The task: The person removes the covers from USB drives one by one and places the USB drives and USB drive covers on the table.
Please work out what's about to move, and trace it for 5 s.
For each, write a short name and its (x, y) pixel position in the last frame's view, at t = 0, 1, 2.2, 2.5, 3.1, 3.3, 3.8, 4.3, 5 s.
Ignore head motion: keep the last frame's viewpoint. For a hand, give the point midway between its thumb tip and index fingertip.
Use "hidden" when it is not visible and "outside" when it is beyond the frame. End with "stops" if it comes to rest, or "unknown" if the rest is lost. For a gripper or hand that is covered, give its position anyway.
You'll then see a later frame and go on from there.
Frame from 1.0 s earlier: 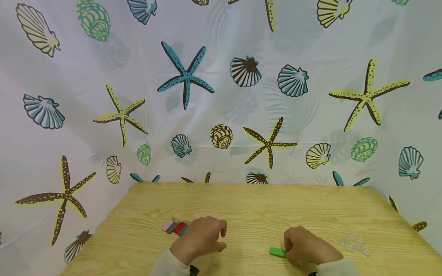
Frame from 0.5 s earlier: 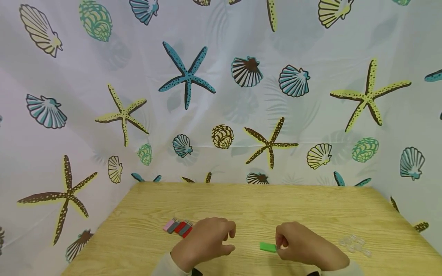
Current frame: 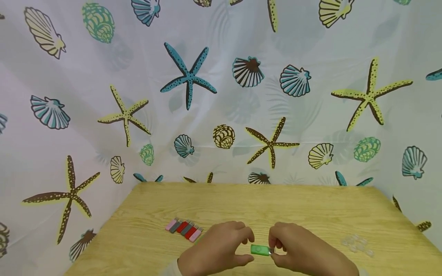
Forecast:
green USB drive: (260, 250) (255, 254) (255, 257) (256, 257) (256, 259) (256, 258) (256, 257) (255, 259) (253, 260)
clear plastic USB cover: (272, 251) (267, 255) (266, 257) (267, 257) (268, 261) (268, 259) (269, 258) (267, 260) (266, 262)
left hand: (252, 246) (258, 250) (257, 253) (257, 254) (258, 254) (258, 254) (259, 253) (257, 254) (255, 256)
right hand: (270, 248) (262, 253) (261, 254) (262, 255) (262, 255) (263, 254) (265, 254) (264, 256) (263, 257)

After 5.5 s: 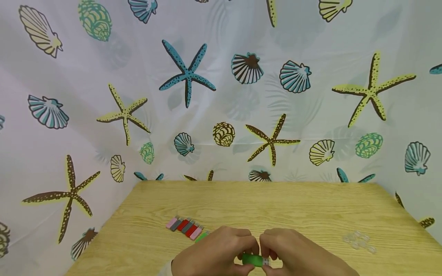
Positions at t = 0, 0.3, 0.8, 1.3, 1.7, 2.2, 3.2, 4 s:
green USB drive: (253, 260) (253, 258) (242, 240) (232, 233) (228, 233) (224, 236) (220, 238) (217, 235)
clear plastic USB cover: (266, 261) (266, 261) (273, 250) (282, 239) (294, 228) (334, 219) hidden hidden
left hand: (256, 255) (254, 253) (242, 237) (232, 231) (228, 232) (222, 234) (217, 236) (218, 231)
right hand: (263, 256) (266, 255) (269, 247) (276, 237) (288, 226) (325, 216) (338, 226) unknown

